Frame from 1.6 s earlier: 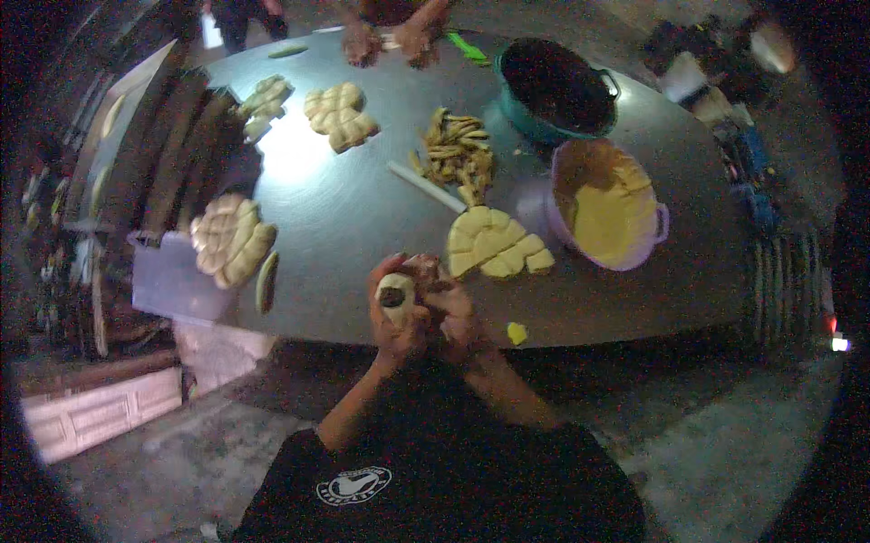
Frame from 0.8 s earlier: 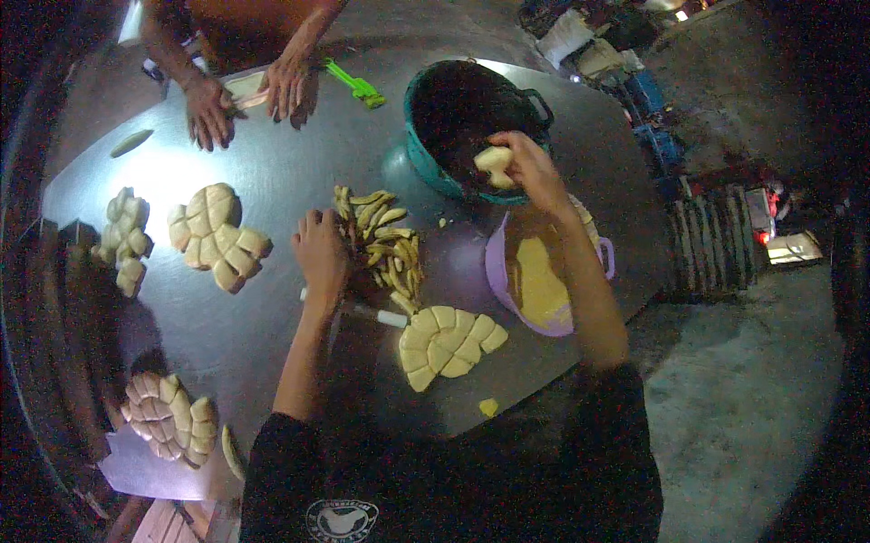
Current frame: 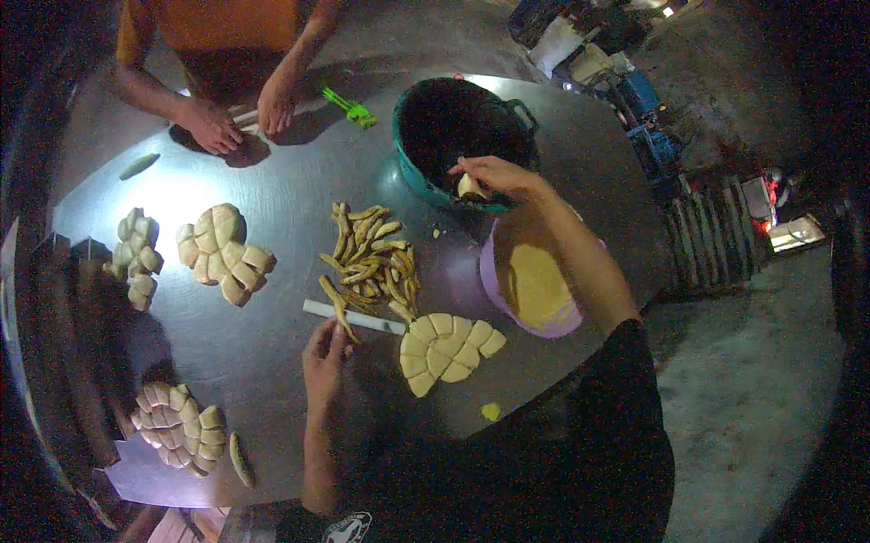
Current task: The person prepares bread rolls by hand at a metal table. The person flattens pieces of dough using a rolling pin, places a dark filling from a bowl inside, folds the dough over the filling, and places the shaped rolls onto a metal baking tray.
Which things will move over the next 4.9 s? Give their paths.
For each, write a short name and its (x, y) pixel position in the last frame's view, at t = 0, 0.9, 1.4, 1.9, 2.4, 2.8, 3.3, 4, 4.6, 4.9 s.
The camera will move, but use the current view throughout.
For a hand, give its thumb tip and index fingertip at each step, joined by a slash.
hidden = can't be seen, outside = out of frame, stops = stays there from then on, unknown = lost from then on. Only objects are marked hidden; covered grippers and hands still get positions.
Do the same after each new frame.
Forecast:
pale dough piece: (472, 187) (498, 457) (403, 501) outside outside (403, 509) (348, 503) (319, 429) stops
banana slice: (339, 310) (467, 443) (399, 472) (311, 528) hidden hidden hidden hidden hidden hidden
left hand: (338, 326)/(340, 318) (405, 462)/(423, 420) (369, 492)/(373, 456) outside/(290, 517) (365, 532)/(357, 506) (395, 509)/(390, 494) (349, 503)/(342, 488) (313, 417)/(276, 397) (290, 416)/(242, 412) (288, 412)/(240, 410)
right hand: (458, 163)/(450, 179) (505, 414)/(470, 394) (431, 468)/(413, 444) (360, 535)/(342, 516) (398, 521)/(390, 509) (413, 487)/(402, 474) (362, 488)/(358, 479) (329, 404)/(347, 377) (338, 374)/(353, 353) (364, 313)/(374, 293)

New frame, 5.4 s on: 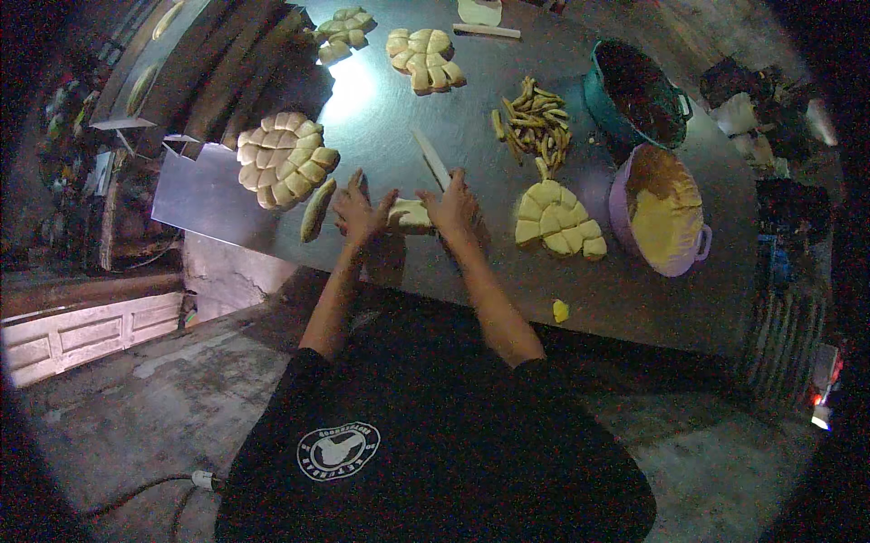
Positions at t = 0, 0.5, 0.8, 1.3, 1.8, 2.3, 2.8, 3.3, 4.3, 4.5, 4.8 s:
white rolling pin: (438, 168) (440, 169) (485, 198) (446, 200) (412, 206) (416, 191) (436, 186) (410, 215) (427, 177) (433, 170) (423, 207)
left hand: (394, 199)/(356, 167) (387, 224)/(363, 194) (402, 298)/(406, 273) (272, 230)/(266, 236) (394, 195)/(384, 183) (395, 198)/(400, 182) (420, 172)/(416, 164) (389, 191)/(373, 165) (405, 147)/(395, 140) (409, 160)/(403, 154) (403, 186)/(388, 164)
right hand: (413, 197)/(450, 171) (428, 197)/(460, 180) (469, 214)/(484, 212) (458, 223)/(458, 215) (434, 189)/(437, 160) (434, 196)/(433, 172) (474, 157)/(503, 141) (444, 168)/(469, 142) (461, 135)/(487, 116) (465, 127)/(490, 112) (449, 171)/(470, 145)

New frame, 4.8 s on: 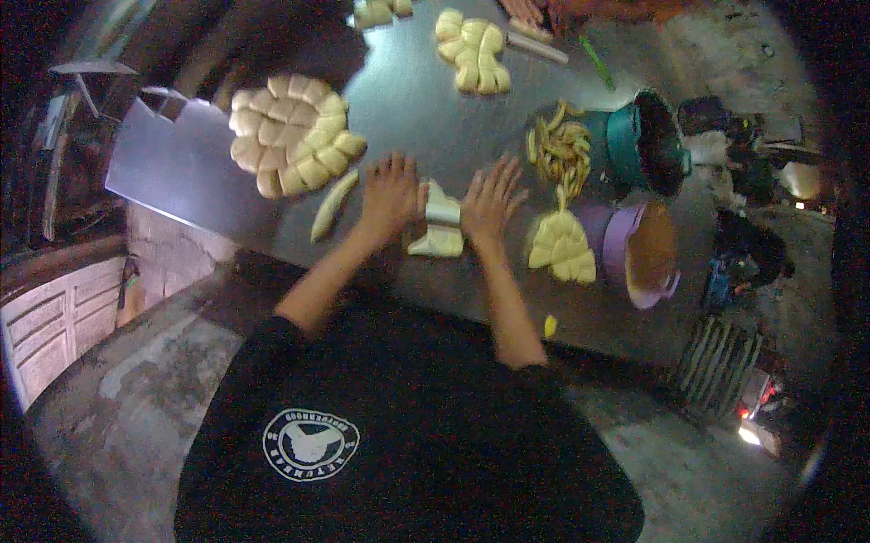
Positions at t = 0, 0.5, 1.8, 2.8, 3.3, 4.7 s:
pale dough piece: (439, 228) (439, 228) (434, 221) (428, 190) (436, 169) hidden
white rolling pin: (442, 213) (424, 249) (502, 192) (516, 185) stops
left hand: (420, 186)/(409, 160) (398, 244)/(384, 214) (389, 264)/(400, 247) (418, 205)/(417, 169) (417, 170)/(419, 159) (321, 201)/(314, 181)
right hand: (474, 180)/(500, 159) (467, 237)/(483, 211) (492, 202)/(497, 183) (426, 208)/(434, 174) (445, 172)/(443, 170) (449, 287)/(449, 264)

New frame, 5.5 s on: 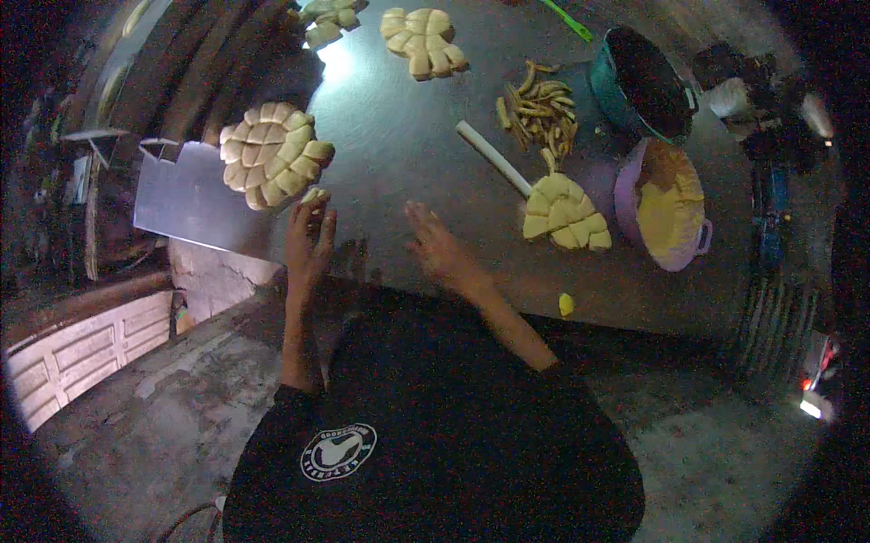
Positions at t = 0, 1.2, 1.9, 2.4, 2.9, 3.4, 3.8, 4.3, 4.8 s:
pale dough piece: (317, 200) (312, 224) stops
pale dough piece: (319, 152) (393, 165) (593, 281) (635, 183) (654, 112) (625, 114) (644, 105) (687, 258) (644, 330)
banana slice: hidden hidden hidden hidden hidden hidden (545, 102) (657, 253) (609, 317)
left hand: (331, 214)/(326, 197) (350, 180)/(353, 167) (565, 277)/(566, 251) (608, 349)/(629, 290) (540, 124)/(536, 98) (529, 106)/(523, 90) (558, 114)/(553, 111) (646, 236)/(640, 194) (591, 287)/(595, 283)
right hand: (416, 257)/(412, 224) (404, 154)/(411, 145) (574, 290)/(585, 259) (606, 301)/(613, 246) (653, 118)/(647, 100) (623, 91)/(614, 98) (647, 89)/(630, 86) (691, 244)/(687, 199) (641, 322)/(629, 285)

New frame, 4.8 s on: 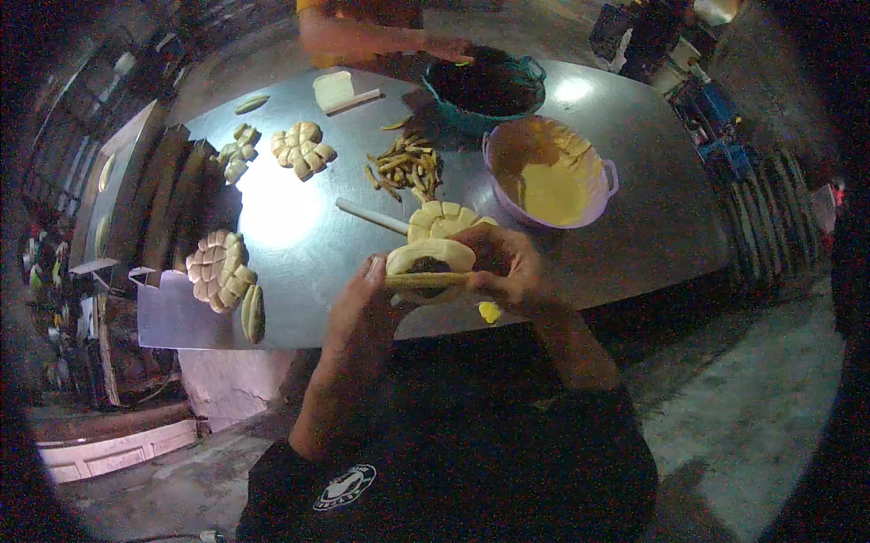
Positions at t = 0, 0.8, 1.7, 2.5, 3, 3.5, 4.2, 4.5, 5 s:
pale dough piece: (430, 267) (223, 251) (321, 285) (324, 283) (312, 279) stops
white rolling pin: (374, 217) (374, 217) (374, 217) (374, 217) (323, 266) (312, 263) (341, 262) (341, 260) (328, 302)
left hand: (372, 258)/(403, 259) (259, 261)/(258, 253) (325, 290)/(310, 278) (323, 286)/(292, 269) (303, 285)/(282, 277) (304, 266)/(296, 260) (332, 249)/(326, 241) (326, 259)/(321, 254) (317, 306)/(299, 286)
right hand: (465, 271)/(446, 247) (290, 251)/(286, 240) (351, 282)/(368, 276) (347, 270)/(368, 254) (347, 268)/(344, 255) (322, 219)/(320, 191) (371, 229)/(380, 202) (365, 227)/(376, 199) (360, 281)/(365, 254)

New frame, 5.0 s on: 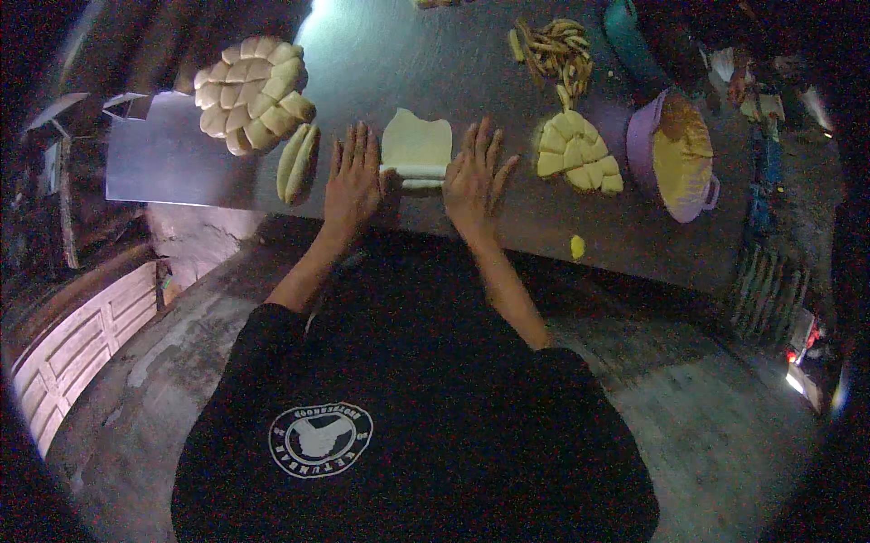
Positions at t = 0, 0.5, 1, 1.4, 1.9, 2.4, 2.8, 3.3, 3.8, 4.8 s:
pale dough piece: (416, 145) (416, 145) (416, 145) (416, 145) (416, 145) (416, 145) (418, 146) (416, 123) (421, 109) (309, 168)
white rolling pin: (416, 172) (422, 141) (439, 112) (410, 150) (407, 178) (422, 96) (458, 90) (519, 82) stops
left hand: (389, 170)/(371, 136) (394, 122)/(382, 109) (408, 97)/(398, 96) (380, 127)/(367, 95) (356, 204)/(353, 179) (389, 50)/(374, 38) (380, 186)/(378, 165) (402, 149)/(383, 115) (397, 156)/(389, 115) (315, 198)/(296, 193)
right hand: (462, 159)/(477, 129) (460, 116)/(477, 87) (481, 68)/(507, 53) (452, 106)/(470, 75) (445, 166)/(453, 130) (454, 47)/(475, 26) (469, 102)/(470, 84) (412, 134)/(438, 94) (453, 125)/(452, 106) (337, 144)/(326, 131)

